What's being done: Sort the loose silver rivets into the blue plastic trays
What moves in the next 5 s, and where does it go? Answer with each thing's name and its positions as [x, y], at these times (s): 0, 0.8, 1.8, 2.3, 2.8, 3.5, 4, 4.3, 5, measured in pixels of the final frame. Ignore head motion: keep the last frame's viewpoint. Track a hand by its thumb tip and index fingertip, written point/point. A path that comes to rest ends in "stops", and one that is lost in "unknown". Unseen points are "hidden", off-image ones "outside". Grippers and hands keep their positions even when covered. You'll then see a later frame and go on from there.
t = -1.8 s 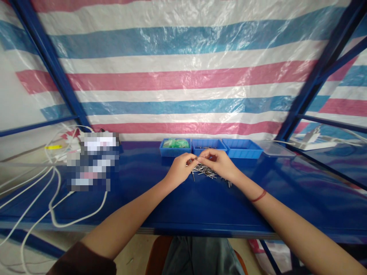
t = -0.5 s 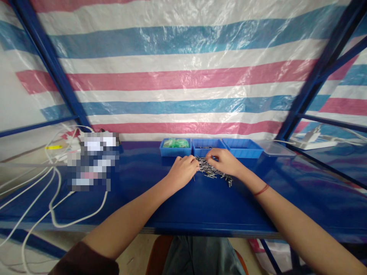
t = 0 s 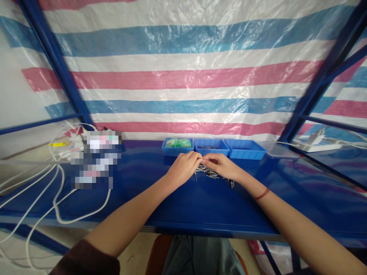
silver rivet: hidden hidden hidden [202, 158] [200, 158] [212, 146] hidden hidden hidden
left hand: [201, 161]/[202, 160] [200, 157]/[202, 159] [204, 167]/[202, 167] [200, 157]/[201, 158] [199, 155]/[200, 159] [207, 171]/[206, 173] [199, 156]/[201, 158] [203, 159]/[203, 159] [212, 179]/[212, 179]
right hand: [202, 161]/[201, 166] [203, 158]/[207, 164] [207, 163]/[207, 168] [203, 160]/[202, 164] [203, 159]/[205, 162] [213, 148]/[211, 148] [203, 154]/[202, 156] [205, 155]/[203, 156] [215, 145]/[216, 144]

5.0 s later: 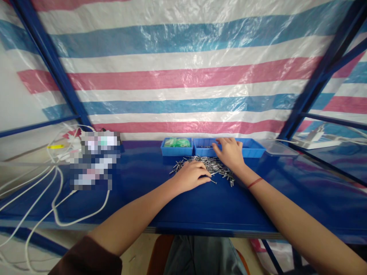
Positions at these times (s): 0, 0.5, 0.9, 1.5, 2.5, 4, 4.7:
silver rivet: hidden [199, 159] [200, 156] [210, 142] hidden hidden hidden
left hand: [211, 178]/[211, 178] [199, 160]/[200, 161] [199, 156]/[199, 156] [199, 157]/[200, 150] [204, 164]/[203, 166] [200, 155]/[201, 155] [209, 171]/[208, 172]
right hand: [214, 144]/[215, 143] [201, 161]/[201, 168] [200, 157]/[201, 163] [210, 144]/[209, 143] [210, 157]/[204, 159] [212, 144]/[211, 147] [212, 152]/[207, 151]

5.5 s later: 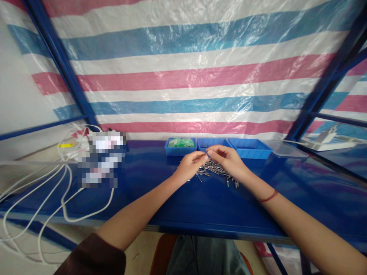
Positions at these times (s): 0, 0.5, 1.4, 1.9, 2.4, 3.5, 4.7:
left hand: [208, 157]/[208, 157] [210, 158]/[207, 159] [213, 175]/[218, 172] [214, 174]/[212, 173] [210, 156]/[207, 156] [206, 152]/[208, 151] [223, 174]/[226, 174]
right hand: [207, 153]/[206, 154] [208, 156]/[206, 157] [219, 142]/[219, 141] [214, 154]/[210, 155] [210, 156]/[209, 154] [210, 153]/[209, 159] [226, 142]/[223, 143]

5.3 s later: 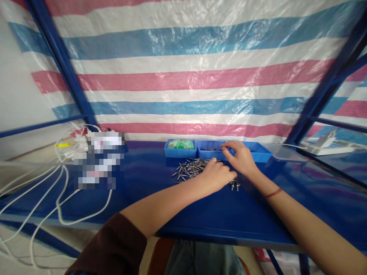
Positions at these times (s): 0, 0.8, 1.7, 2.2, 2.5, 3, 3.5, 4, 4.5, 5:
silver rivet: hidden hidden [217, 154] [215, 153] [215, 150] [206, 141] hidden hidden hidden hidden
left hand: [230, 177]/[229, 178] [226, 173]/[223, 173] [216, 158]/[216, 159] [214, 155]/[214, 155] [213, 153]/[213, 154] [207, 142]/[208, 143] [205, 153]/[210, 154] [191, 170]/[194, 171] stops
right hand: [224, 148]/[220, 148] [221, 150]/[218, 152] [216, 152]/[223, 163] [216, 152]/[219, 159] [216, 153]/[214, 154] [220, 149]/[219, 151] [223, 162]/[218, 164] [206, 170]/[203, 172] stops

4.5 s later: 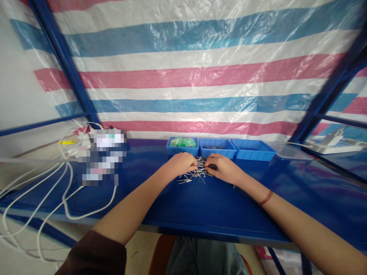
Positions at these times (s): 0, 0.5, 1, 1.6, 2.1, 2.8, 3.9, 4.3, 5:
silver rivet: hidden hidden [201, 161] [208, 154] [211, 150] hidden hidden hidden hidden
left hand: [196, 168]/[195, 170] [195, 167]/[195, 172] [198, 161]/[199, 165] [206, 153]/[208, 154] [205, 154]/[207, 153] [196, 162]/[201, 164] [204, 153]/[204, 155] [203, 151]/[204, 151] [201, 155]/[203, 158]
right hand: [208, 168]/[206, 171] [208, 168]/[207, 171] [205, 165]/[204, 167] [209, 155]/[207, 162] [214, 149]/[216, 154] [215, 144]/[215, 144] [203, 156]/[205, 160] [203, 153]/[203, 156] [219, 139]/[220, 140]

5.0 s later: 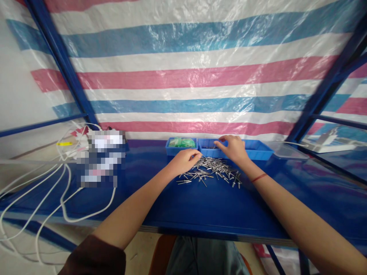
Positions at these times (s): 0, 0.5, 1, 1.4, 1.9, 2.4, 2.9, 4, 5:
pile of silver rivets: [210, 169] [203, 172] [202, 171] [205, 169] [209, 169] [214, 170] [208, 171] stops
left hand: [200, 155]/[203, 157] [196, 169]/[199, 170] [192, 170]/[196, 171] [182, 163]/[187, 162] [183, 165]/[187, 162] [204, 167]/[210, 164] [197, 167]/[201, 170] [187, 169]/[190, 163] [187, 157]/[189, 159]
right hand: [218, 139]/[219, 140] [211, 173]/[204, 172] [213, 168]/[207, 171] [215, 167]/[213, 163] [229, 165]/[224, 165] [233, 165]/[226, 165] [213, 171]/[209, 167] [224, 162]/[214, 164] [229, 182]/[215, 165]

